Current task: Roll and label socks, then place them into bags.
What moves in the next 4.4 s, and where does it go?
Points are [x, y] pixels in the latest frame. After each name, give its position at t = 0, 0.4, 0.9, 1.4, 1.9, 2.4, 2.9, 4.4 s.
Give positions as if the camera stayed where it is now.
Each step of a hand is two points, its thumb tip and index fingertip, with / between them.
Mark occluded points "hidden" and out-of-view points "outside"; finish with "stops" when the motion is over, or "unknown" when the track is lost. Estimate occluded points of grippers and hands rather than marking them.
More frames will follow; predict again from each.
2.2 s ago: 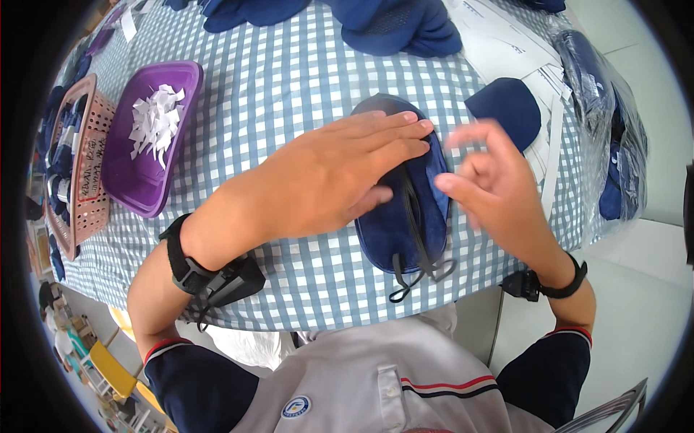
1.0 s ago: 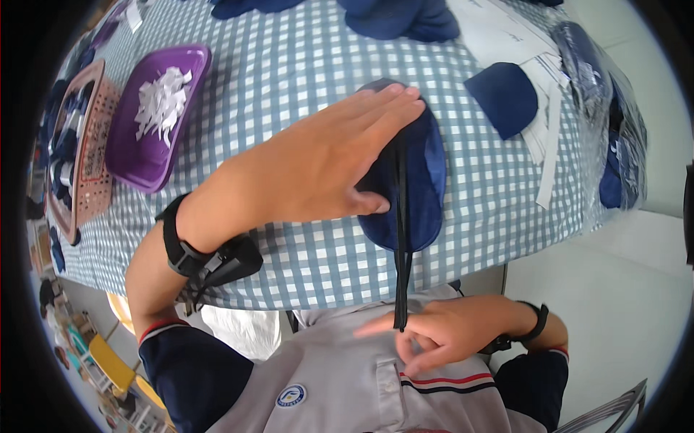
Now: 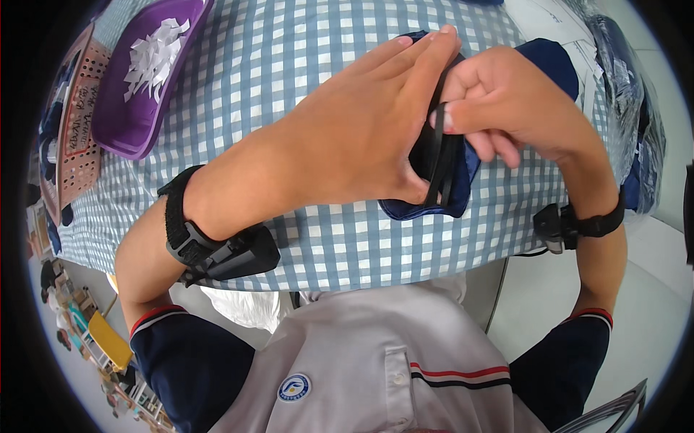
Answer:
navy satin eye mask with black straps: [437, 146] [432, 146] [432, 117] [430, 107] [441, 194] [445, 195] [462, 163] [435, 134]
folded navy socks: [551, 65] [551, 65] [551, 65] [546, 79] [432, 96] [424, 90] [406, 130] hidden
left hand: [420, 166]/[451, 44] [416, 169]/[441, 44] [414, 240]/[456, 165] [416, 246]/[449, 155] [407, 248]/[457, 171] [410, 253]/[458, 171] [403, 262]/[467, 207] [413, 219]/[458, 184]
right hand: [450, 114]/[457, 128] [420, 111]/[444, 122] [566, 35]/[563, 28] [559, 70]/[561, 53] [422, 54]/[400, 42] [423, 52]/[395, 10] [402, 124]/[349, 68] [475, 110]/[465, 88]

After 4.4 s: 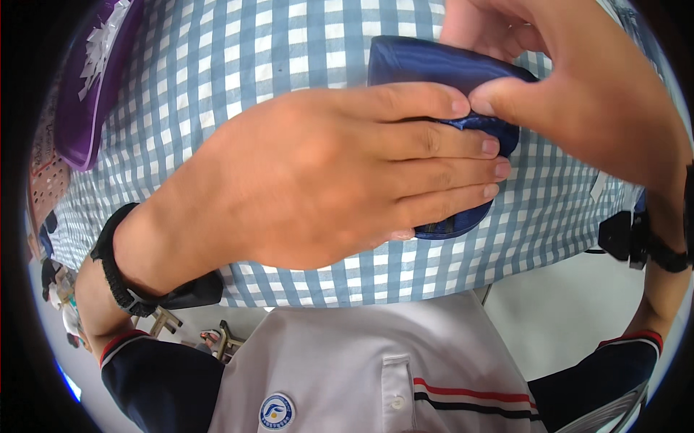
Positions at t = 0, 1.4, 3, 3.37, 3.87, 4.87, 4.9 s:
navy satin eye mask with black straps: [455, 117] [463, 191] [450, 240] [500, 194] [524, 252] [532, 297] [537, 283]
white paper label band with blue print: [617, 147] [617, 147] [617, 147] [616, 135] [604, 189] [675, 213] [668, 230]
left hand: [418, 229]/[479, 183] [406, 180]/[430, 167] [432, 200]/[506, 172] [504, 247]/[487, 159] [520, 290]/[526, 215] [517, 341]/[540, 271] [529, 320]/[545, 243]
right hand: [510, 90]/[501, 58] [497, 175]/[466, 131] [457, 237]/[468, 220] [569, 210]/[599, 175] [625, 246]/[627, 231] [621, 255]/[613, 241] [655, 251]/[650, 235]

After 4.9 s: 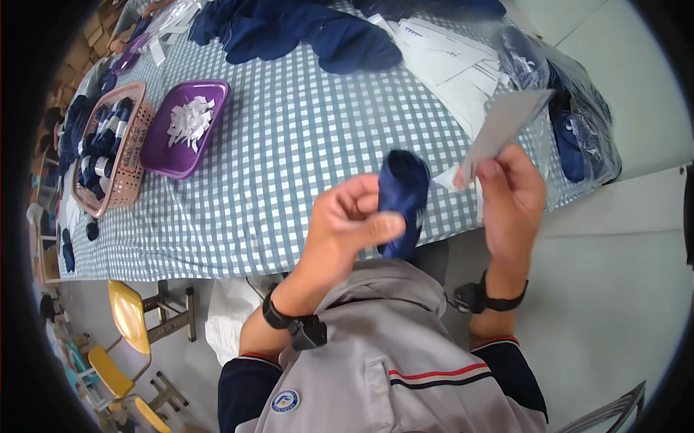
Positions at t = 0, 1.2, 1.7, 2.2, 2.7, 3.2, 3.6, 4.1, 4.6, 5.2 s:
navy satin eye mask with black straps: [402, 201] [437, 162] [471, 180] [487, 199] [492, 189] [486, 166] [476, 165] [480, 185] [474, 179] [473, 181]
white paper label band with blue print: [493, 135] [380, 195] [408, 135] [447, 144] [457, 189] [474, 183] [464, 182] [470, 189] [454, 188] [449, 199]
small white adhesive backing strip: hidden hidden hidden hidden hidden hidden hidden [455, 151] [439, 152] [431, 159]
left hand: [404, 218]/[403, 186] [412, 191]/[413, 153] [433, 172]/[433, 160] [453, 203]/[442, 168] [443, 189]/[448, 168] [438, 205]/[463, 168] [439, 207]/[460, 178] [430, 184]/[433, 159] [413, 183]/[418, 158] [406, 189]/[410, 162]
right hand: [479, 150]/[471, 147] [405, 196]/[424, 140] [443, 205]/[467, 141] [469, 235]/[494, 162] [457, 209]/[481, 147] [511, 231]/[460, 124] [483, 206]/[451, 130] [511, 199]/[474, 140] [492, 203]/[477, 140] [488, 212]/[482, 140]

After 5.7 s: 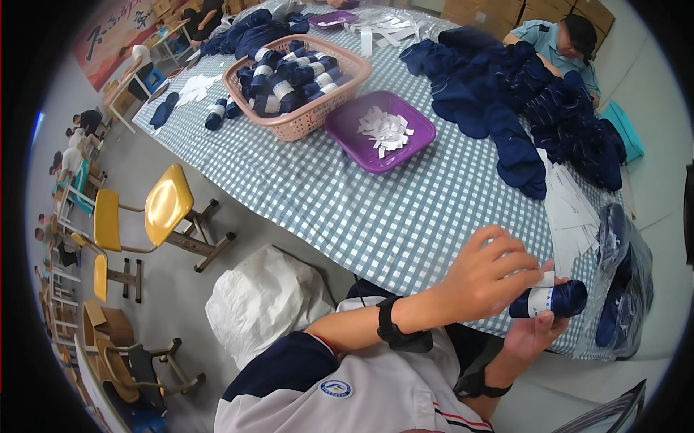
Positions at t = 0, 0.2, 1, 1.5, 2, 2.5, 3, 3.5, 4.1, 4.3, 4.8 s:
navy satin eye mask with black straps: [548, 301] [545, 298] [536, 294] [557, 287] [541, 281] [502, 261] hidden hidden hidden hidden hidden
white paper label band with blue print: [540, 301] [540, 298] [528, 298] [558, 287] [539, 281] hidden hidden hidden hidden hidden hidden
small white adhesive backing strip: [545, 278] [546, 273] [489, 267] [485, 296] hidden hidden hidden hidden hidden hidden hidden
large white woven sack: [267, 301] [267, 301] [267, 301] [267, 301] [267, 301] [267, 301] [267, 301] [267, 301] [267, 301] [244, 306] [240, 298]
left hand: [526, 284]/[538, 276] [525, 285]/[538, 274] [507, 266]/[503, 263] [475, 281]/[481, 282] [449, 197]/[482, 171] [471, 328]/[492, 317] [374, 217]/[384, 192] [286, 124]/[253, 98] [258, 355]/[266, 364] [268, 338]/[275, 343] [268, 336]/[273, 337]
right hand: [543, 317]/[562, 279] [543, 312]/[555, 275] [535, 310]/[548, 265] [579, 298]/[572, 258] [566, 287]/[552, 249] [520, 280]/[488, 261] [526, 260]/[521, 281] [464, 194]/[463, 209] [387, 252]/[404, 255] [373, 240]/[395, 245] [367, 262]/[386, 264]

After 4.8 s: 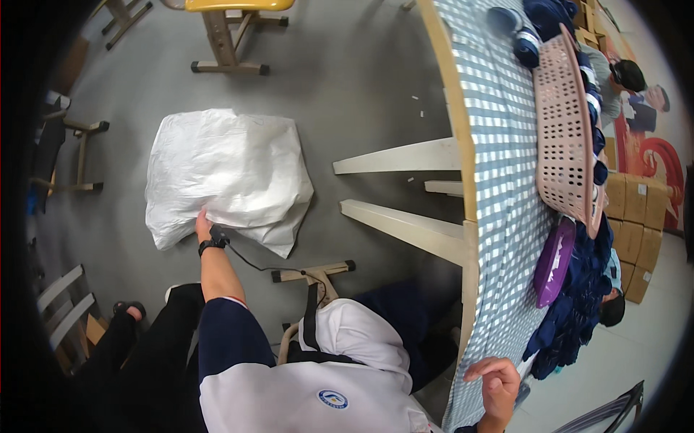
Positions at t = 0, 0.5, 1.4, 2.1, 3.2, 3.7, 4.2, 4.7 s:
large white woven sack: [228, 179] [228, 212] [271, 316] [299, 401] [331, 280] [393, 300] [496, 370] [490, 377]
pile of labeled navy rolls: [593, 119] [593, 119] [593, 119] [593, 119] [593, 119] [593, 119] [578, 131] [574, 120]
left hand: [202, 208]/[205, 208] [286, 225]/[271, 205] [285, 249]/[279, 228] [144, 252]/[172, 225] [311, 217]/[317, 182] [275, 235]/[299, 211] [221, 218]/[228, 176] [231, 222]/[249, 172]
right hand: [495, 380]/[482, 371] [418, 358]/[414, 317] [330, 318]/[337, 296] [428, 290]/[401, 258] [568, 319]/[544, 299] [581, 245]/[562, 225] [575, 199]/[558, 194] [570, 171]/[565, 178]

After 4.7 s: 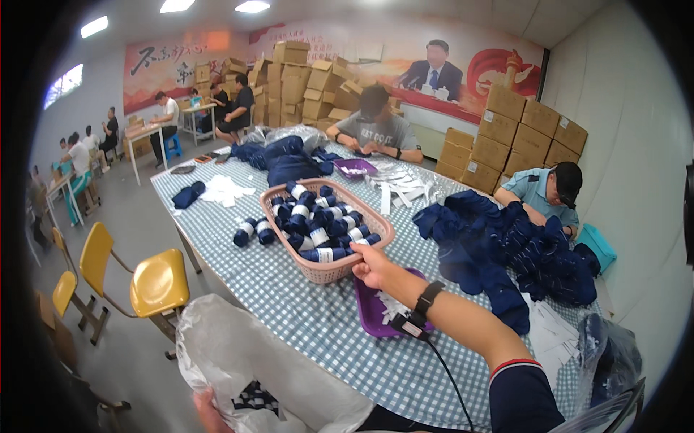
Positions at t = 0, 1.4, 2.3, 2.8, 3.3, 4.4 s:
large white woven sack: [260, 373] [251, 389] outside [206, 410] [233, 412] [241, 386]
pink perforated plastic basket: [325, 229] [305, 233] [259, 384] [253, 373] [246, 334] [273, 292]
pile of labeled navy rolls: [322, 222] [307, 222] [271, 368] [265, 356] [253, 391] [261, 401]
left hand: [205, 392]/[206, 375] [198, 399]/[196, 386] [171, 402]/[175, 391] [154, 390]/[153, 375] [144, 371]/[149, 359] [133, 380]/[140, 368]
right hand: [351, 243]/[354, 249] [331, 249]/[325, 250] [360, 332]/[351, 325] [280, 295]/[268, 288] [218, 348]/[184, 311] [367, 194]/[352, 172]

